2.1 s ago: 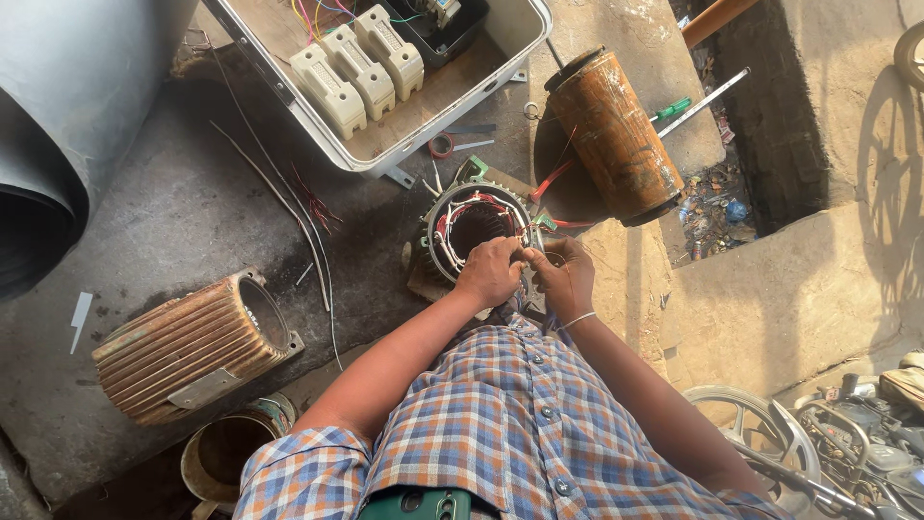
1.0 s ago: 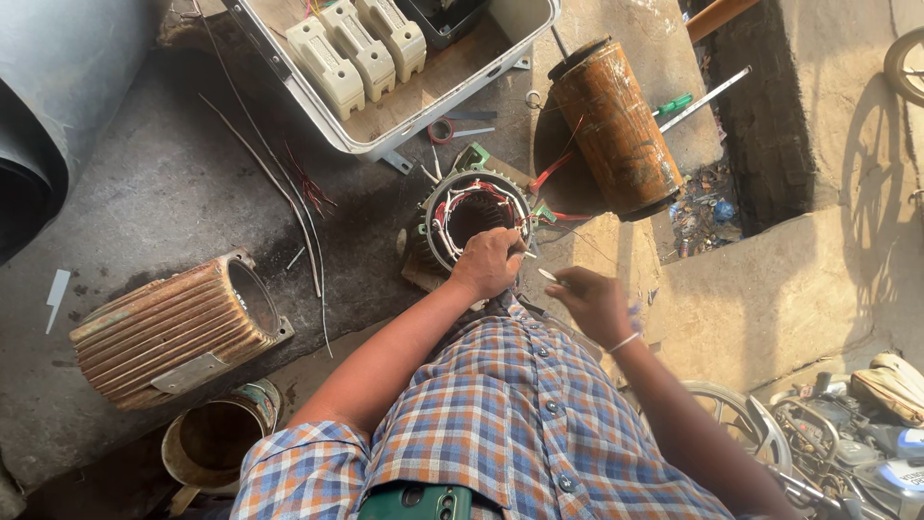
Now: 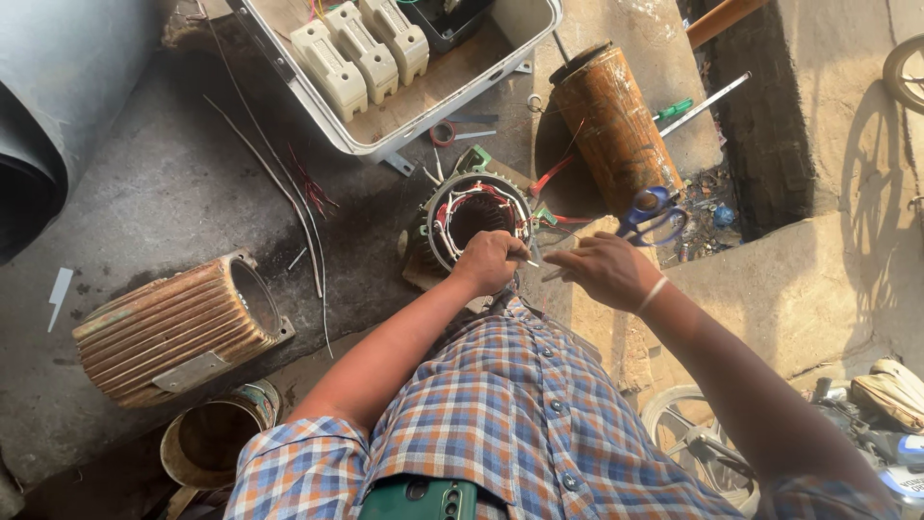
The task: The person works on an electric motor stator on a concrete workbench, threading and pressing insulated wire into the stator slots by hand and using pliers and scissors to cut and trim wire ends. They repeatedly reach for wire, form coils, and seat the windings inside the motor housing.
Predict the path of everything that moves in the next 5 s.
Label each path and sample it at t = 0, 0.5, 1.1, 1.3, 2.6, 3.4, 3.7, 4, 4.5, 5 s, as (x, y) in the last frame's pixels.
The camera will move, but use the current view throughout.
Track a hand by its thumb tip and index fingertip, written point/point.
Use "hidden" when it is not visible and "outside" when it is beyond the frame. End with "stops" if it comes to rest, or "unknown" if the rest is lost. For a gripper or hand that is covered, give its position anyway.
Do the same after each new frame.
blue-handled scissors: (618, 237) (600, 228) (545, 282) (544, 280) (562, 301) (614, 238) (586, 225) (638, 290) (551, 305) (554, 295)
right hand: (562, 279)/(547, 257) (540, 275)/(528, 267) (522, 260)/(535, 251) (521, 250)/(534, 245) (536, 282)/(540, 259) (561, 280)/(545, 262) (544, 272)/(525, 270) (579, 283)/(579, 267) (534, 299)/(542, 286) (521, 264)/(534, 268)

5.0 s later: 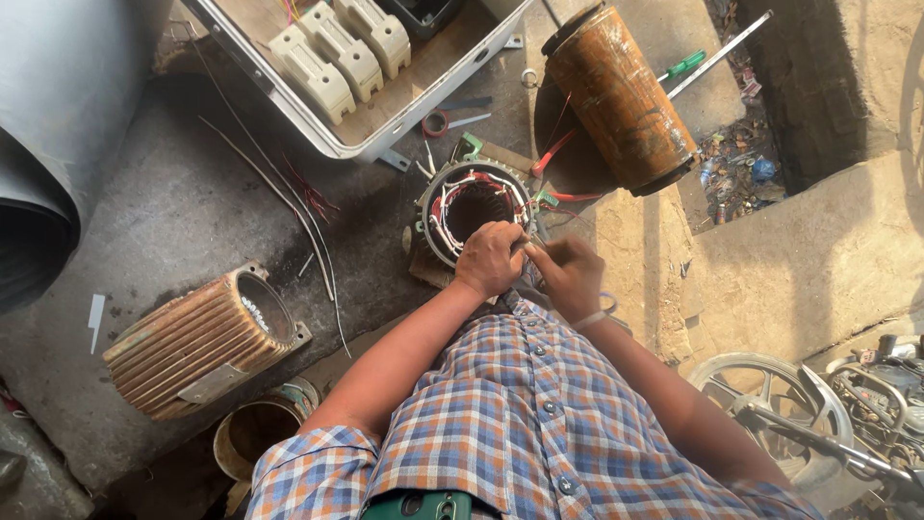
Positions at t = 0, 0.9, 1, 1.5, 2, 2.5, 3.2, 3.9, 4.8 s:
blue-handled scissors: (569, 277) (595, 280) (597, 276) (595, 259) (558, 275) (584, 283) (603, 305) (599, 287) (580, 276)
right hand: (531, 249)/(546, 251) (547, 268)/(559, 264) (551, 265)/(562, 258) (540, 275)/(535, 244) (535, 256)/(531, 240) (552, 249)/(548, 231) (577, 279)/(574, 267) (537, 276)/(552, 274) (554, 264)/(554, 250)

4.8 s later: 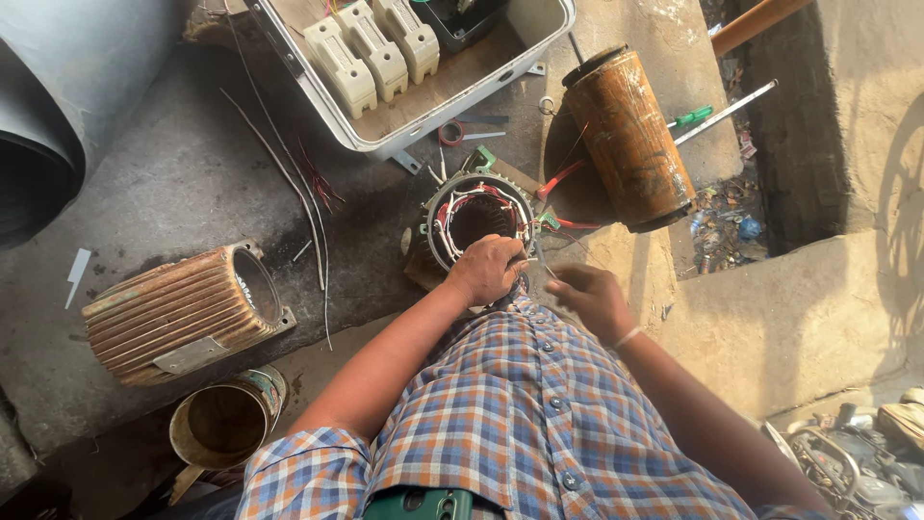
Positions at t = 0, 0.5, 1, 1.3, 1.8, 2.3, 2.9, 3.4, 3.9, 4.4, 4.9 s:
blue-handled scissors: (573, 300) (602, 315) (545, 293) (621, 310) (553, 236) (557, 205) (538, 151) (558, 143) (551, 141) (571, 152) (552, 204)
left hand: (525, 266)/(516, 261) (514, 271)/(515, 269) (519, 274)/(515, 268) (522, 273)/(521, 265) (484, 276)/(469, 284) (470, 203)/(467, 194) (488, 209)/(486, 195) (500, 209)/(499, 200) (497, 211)/(494, 199) (496, 208)/(496, 201) (499, 201)/(496, 202)
right hand: (549, 286)/(551, 272) (553, 302)/(556, 279) (529, 261)/(537, 265) (593, 269)/(599, 263) (525, 239)/(535, 238) (522, 188)/(508, 185) (505, 203)/(507, 190) (523, 217)/(529, 194) (517, 212)/(524, 194) (534, 215)/(528, 206) (536, 198)/(534, 198)

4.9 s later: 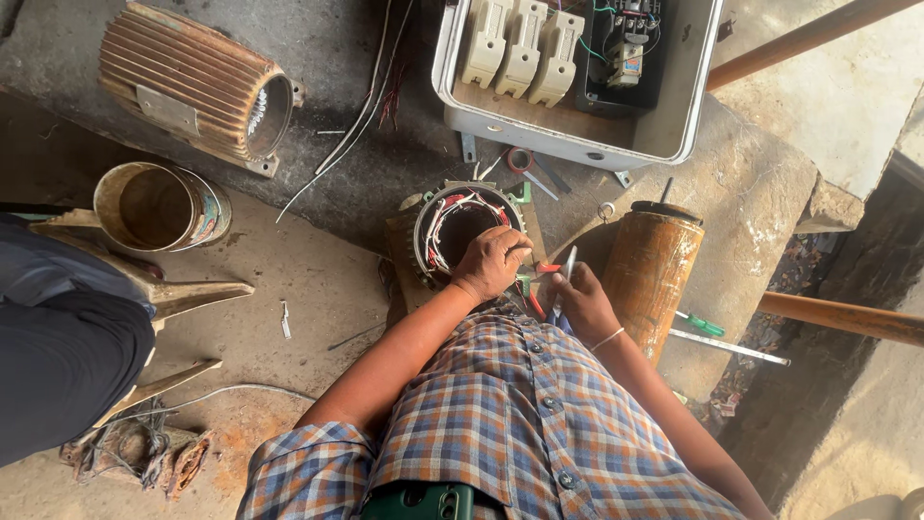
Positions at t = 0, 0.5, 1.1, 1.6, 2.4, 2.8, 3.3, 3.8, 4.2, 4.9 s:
blue-handled scissors: (562, 292) (543, 283) (559, 288) (582, 315) (565, 297) (550, 287) (607, 271) (591, 242) (596, 234) (568, 290)
right hand: (555, 275)/(553, 276) (527, 254)/(538, 259) (551, 248)/(556, 260) (565, 277)/(558, 273) (552, 263)/(551, 240) (545, 260)/(538, 247) (572, 276)/(561, 244) (546, 270)/(534, 252) (544, 270)/(533, 251) (542, 262)/(550, 247)

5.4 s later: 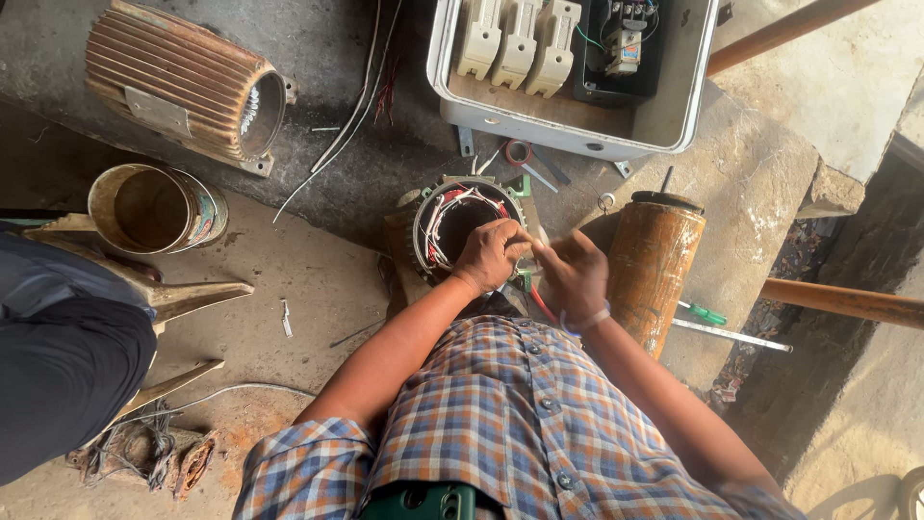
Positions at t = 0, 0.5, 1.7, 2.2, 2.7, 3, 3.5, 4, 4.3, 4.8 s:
blue-handled scissors: (557, 286) (608, 227) (609, 266) (583, 308) (553, 288) (554, 286) (576, 283) (608, 212) (602, 207) (600, 291)
right hand: (536, 247)/(547, 255) (536, 262)/(555, 237) (544, 269)/(567, 269) (557, 272)/(553, 273) (541, 263)/(538, 245) (542, 253)/(543, 236) (540, 254)/(538, 236) (545, 253)/(534, 239) (545, 260)/(525, 246) (562, 254)/(573, 246)

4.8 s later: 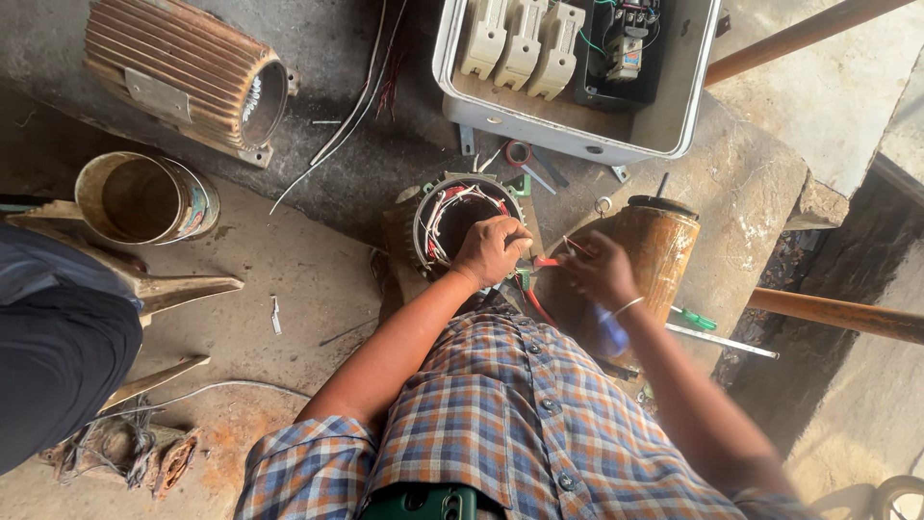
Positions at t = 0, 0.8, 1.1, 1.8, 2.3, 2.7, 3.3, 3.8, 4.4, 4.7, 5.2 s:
blue-handled scissors: (593, 293) (544, 284) (584, 288) (599, 263) (541, 288) (576, 314) (555, 300) (613, 259) (616, 237) (577, 300) (566, 283)
right hand: (557, 255)/(568, 247) (527, 243)/(532, 248) (531, 264)/(549, 259) (527, 266)/(534, 261) (524, 256)/(532, 255) (558, 280)/(560, 278) (549, 267)/(552, 253) (552, 279)/(548, 248) (559, 258)/(551, 246) (552, 263)/(553, 245) (519, 249)/(530, 244)

